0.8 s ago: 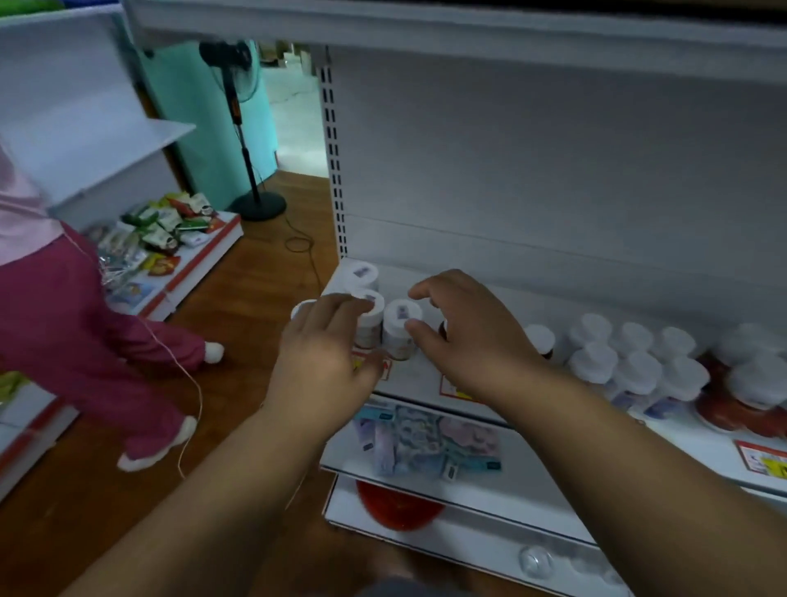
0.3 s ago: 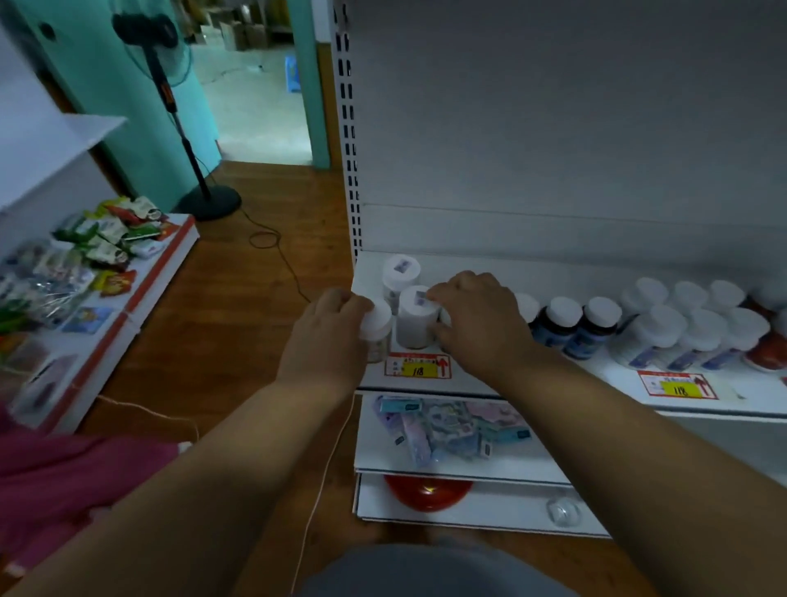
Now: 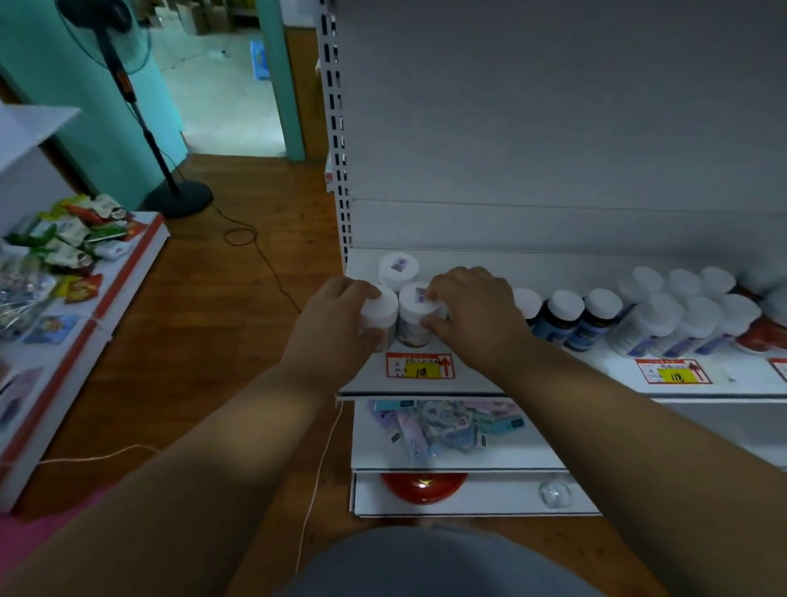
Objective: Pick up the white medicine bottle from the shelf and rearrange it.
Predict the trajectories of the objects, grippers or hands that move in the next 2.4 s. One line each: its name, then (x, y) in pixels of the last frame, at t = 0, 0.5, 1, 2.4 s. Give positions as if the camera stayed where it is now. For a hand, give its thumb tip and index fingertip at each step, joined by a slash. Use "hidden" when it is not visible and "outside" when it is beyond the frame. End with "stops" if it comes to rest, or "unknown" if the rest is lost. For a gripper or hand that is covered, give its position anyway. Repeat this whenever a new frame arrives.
white medicine bottle with cap sticker: (397, 273) (397, 273) (395, 271) (381, 266)
left hand: (378, 333)/(373, 290) (384, 331)/(382, 280) (389, 269)/(398, 246) (383, 317)/(378, 260)
right hand: (425, 317)/(430, 297) (460, 324)/(447, 286) (420, 312)/(420, 274) (456, 317)/(443, 274)

